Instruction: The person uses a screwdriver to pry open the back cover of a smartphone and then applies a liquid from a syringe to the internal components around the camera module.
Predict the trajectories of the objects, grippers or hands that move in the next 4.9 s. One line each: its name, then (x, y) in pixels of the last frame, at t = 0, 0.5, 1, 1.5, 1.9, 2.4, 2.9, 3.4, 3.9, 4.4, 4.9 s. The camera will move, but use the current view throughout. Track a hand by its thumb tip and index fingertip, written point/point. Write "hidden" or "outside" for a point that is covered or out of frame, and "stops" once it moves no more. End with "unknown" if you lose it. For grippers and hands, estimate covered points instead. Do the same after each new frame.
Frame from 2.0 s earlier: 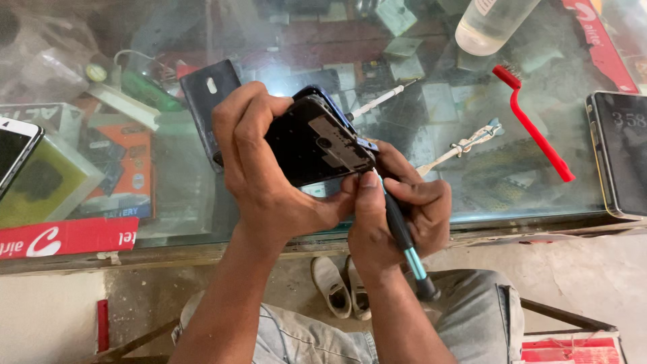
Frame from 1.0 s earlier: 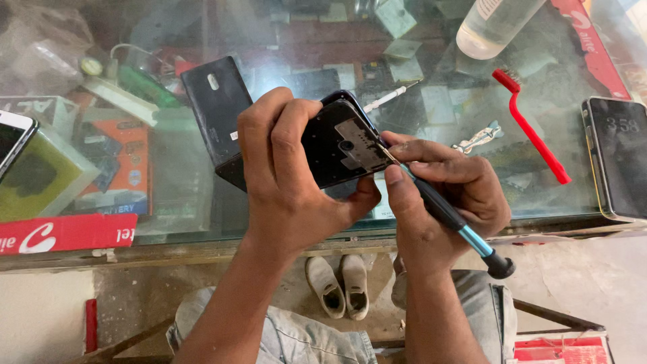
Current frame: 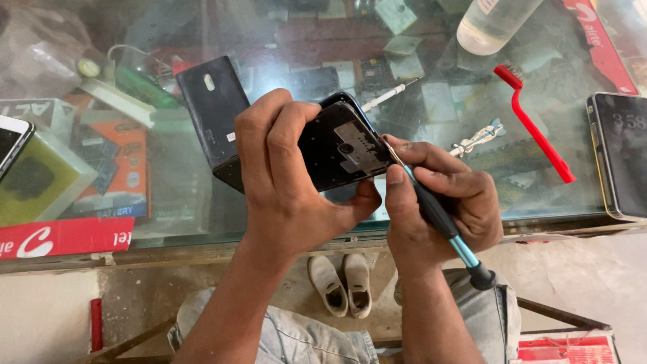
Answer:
opened black smartphone with blue frame: (318, 147) (320, 158) (322, 168) (323, 168) (320, 173) (320, 178) (321, 176) (323, 171) (324, 140) (315, 148) (305, 146)
black and teal screwdriver: (437, 212) (454, 223) (445, 246) (438, 245) (464, 250) (476, 260) (456, 261) (440, 249) (490, 252) (399, 221) (386, 227)
left hand: (372, 162)/(310, 106) (376, 176)/(307, 124) (378, 194)/(307, 150) (362, 186)/(314, 154) (370, 192)/(306, 152) (375, 196)/(309, 147) (377, 197)/(312, 147) (359, 183)/(321, 151) (354, 178)/(301, 101) (323, 151)/(306, 101) (307, 149)/(294, 100)
right hand: (396, 158)/(423, 178) (403, 176)/(433, 186) (394, 185)/(421, 199) (395, 191)/(414, 206) (409, 202)/(430, 217) (409, 212)/(429, 227) (399, 203)/(432, 214) (388, 189)/(411, 203) (473, 194)/(428, 168) (328, 197)/(334, 142) (330, 191)/(323, 139)

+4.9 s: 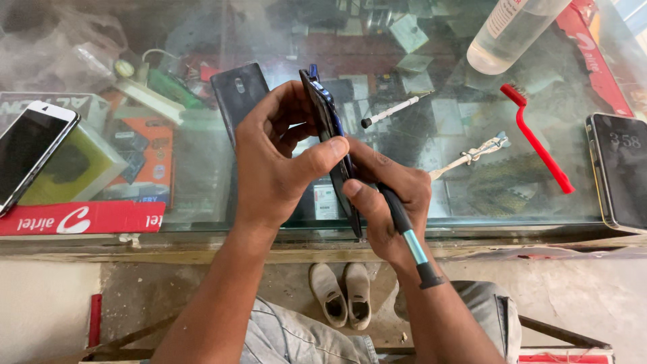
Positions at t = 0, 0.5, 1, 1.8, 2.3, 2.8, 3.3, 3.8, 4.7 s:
opened black smartphone with blue frame: (332, 142) (327, 131) (323, 125) (320, 148) (321, 145) (322, 147) (322, 144) (315, 142) (307, 142)
black and teal screwdriver: (399, 217) (388, 215) (380, 207) (463, 241) (418, 229) (436, 216) (433, 207) (441, 189) (455, 178)
left hand: (336, 142)/(324, 102) (332, 137)/(322, 110) (325, 136)/(314, 96) (279, 140)/(276, 127) (281, 140)/(268, 129) (281, 140)/(267, 126) (286, 139)/(268, 127) (282, 138)/(269, 132) (268, 136)/(258, 126)
right hand: (352, 183)/(346, 138) (355, 166)/(347, 137) (350, 158)/(339, 131) (433, 194)/(441, 186) (395, 200)/(403, 183) (403, 188)/(416, 189) (401, 182)/(420, 183) (397, 170)/(422, 169) (413, 175)/(426, 167)

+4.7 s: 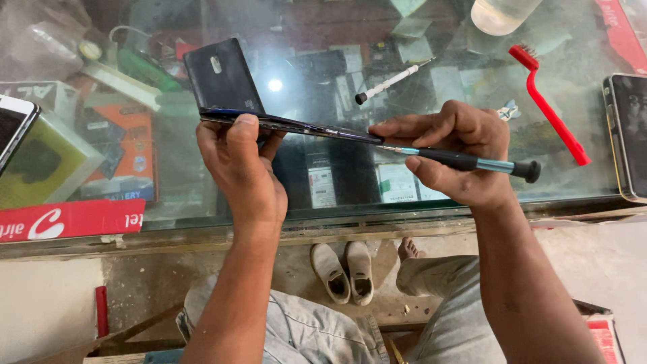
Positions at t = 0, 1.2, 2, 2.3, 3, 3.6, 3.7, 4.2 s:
opened black smartphone with blue frame: (291, 125) (290, 118) (285, 121) (282, 118) (288, 130) (248, 131) (238, 133) (254, 147)
black and teal screwdriver: (457, 160) (455, 152) (450, 131) (444, 122) (456, 149) (350, 182) (346, 194) (348, 216)
left hand: (246, 120)/(235, 110) (244, 115)/(236, 112) (241, 121)/(230, 108) (240, 121)/(230, 115) (245, 127)/(235, 112) (257, 148)/(215, 100) (261, 157)/(203, 100) (282, 173)/(200, 103)
right hand: (411, 158)/(425, 148) (400, 136)/(428, 127) (382, 132)/(370, 114) (374, 114)/(362, 106) (412, 82)/(389, 77) (273, 155)/(330, 155) (275, 155)/(329, 163) (295, 171)/(338, 177)

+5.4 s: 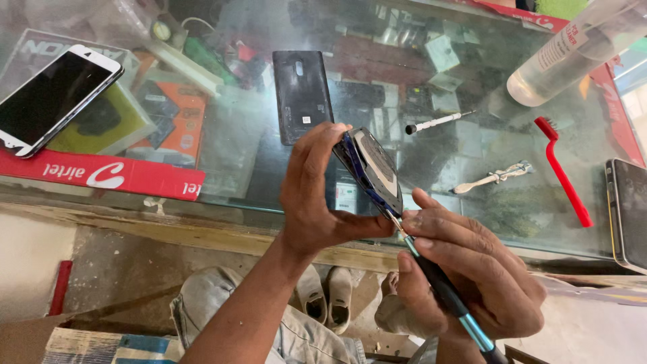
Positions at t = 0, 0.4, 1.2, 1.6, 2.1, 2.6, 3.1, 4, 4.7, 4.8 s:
opened black smartphone with blue frame: (372, 172) (369, 170) (368, 166) (375, 162) (372, 152) (365, 146) (360, 142) (361, 143) (367, 141) (366, 140)
black and teal screwdriver: (445, 289) (417, 283) (415, 277) (452, 272) (439, 273) (437, 257) (469, 224) (470, 243) (409, 241) (404, 239)
left hand: (405, 216)/(338, 131) (405, 217)/(333, 126) (410, 205)/(331, 127) (410, 185)/(339, 115) (417, 196)/(337, 111) (409, 187)/(328, 110) (412, 184)/(318, 107) (409, 175)/(317, 109) (408, 161)/(320, 107) (405, 165)/(319, 109)
right hand: (409, 241)/(427, 236) (388, 233)/(410, 226) (388, 226)/(408, 229) (422, 222)/(455, 227) (411, 215)/(435, 226) (400, 202)/(420, 203) (419, 177)/(437, 176) (402, 185)/(425, 184) (392, 185)/(405, 192) (391, 186)/(404, 195)

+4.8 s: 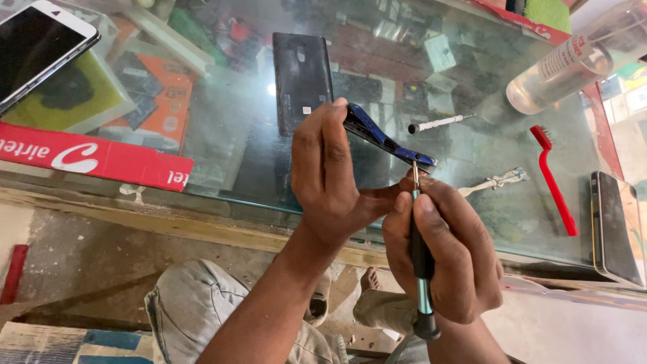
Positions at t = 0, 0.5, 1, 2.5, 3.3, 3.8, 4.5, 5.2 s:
opened black smartphone with blue frame: (387, 141) (385, 137) (385, 140) (389, 150) (377, 147) (396, 139) (420, 133) (435, 146)
black and teal screwdriver: (421, 249) (447, 244) (414, 249) (510, 246) (522, 232) (522, 259) (512, 290) (546, 274)
left hand: (424, 170)/(340, 103) (428, 171)/(338, 98) (415, 173)/(337, 104) (428, 179)/(383, 126) (426, 166)/(404, 132) (437, 184)/(400, 142) (427, 176)/(397, 191) (451, 221)/(398, 163)
right hand: (408, 191)/(425, 202) (418, 180)/(432, 195) (406, 182)/(424, 192) (448, 179)/(483, 194) (466, 178)/(504, 186) (449, 203)/(514, 213) (444, 250)/(495, 249) (548, 278)/(531, 227)

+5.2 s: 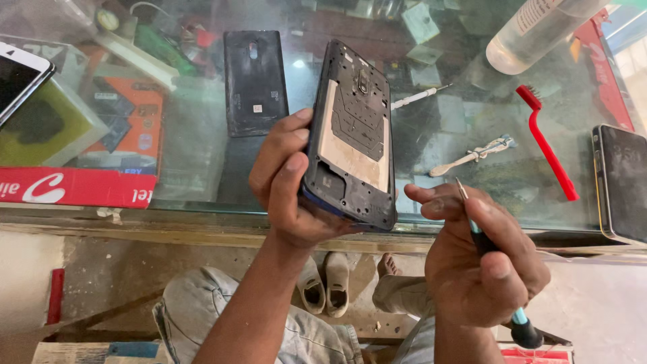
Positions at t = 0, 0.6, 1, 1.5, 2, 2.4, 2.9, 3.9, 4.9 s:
opened black smartphone with blue frame: (354, 135) (370, 135) (369, 135) (366, 135) (355, 143) (350, 133) (355, 145) (417, 132) (397, 138)
black and teal screwdriver: (491, 259) (492, 291) (505, 281) (506, 273) (449, 286) (422, 292) (546, 277) (468, 145) (444, 176)
left hand: (395, 210)/(302, 162) (402, 200)/(344, 193) (375, 171)/(352, 205) (369, 202)/(368, 217) (374, 179)/(379, 211) (362, 180)/(363, 205) (380, 194)/(389, 205) (406, 218)/(428, 228) (404, 204)/(368, 104)
right hand: (493, 264)/(474, 207) (439, 253)/(460, 248) (449, 252)/(465, 235) (438, 242)/(447, 225) (408, 255)/(432, 247) (404, 251)/(419, 240) (465, 227)/(471, 218) (442, 161)/(450, 123) (410, 172)/(443, 145)

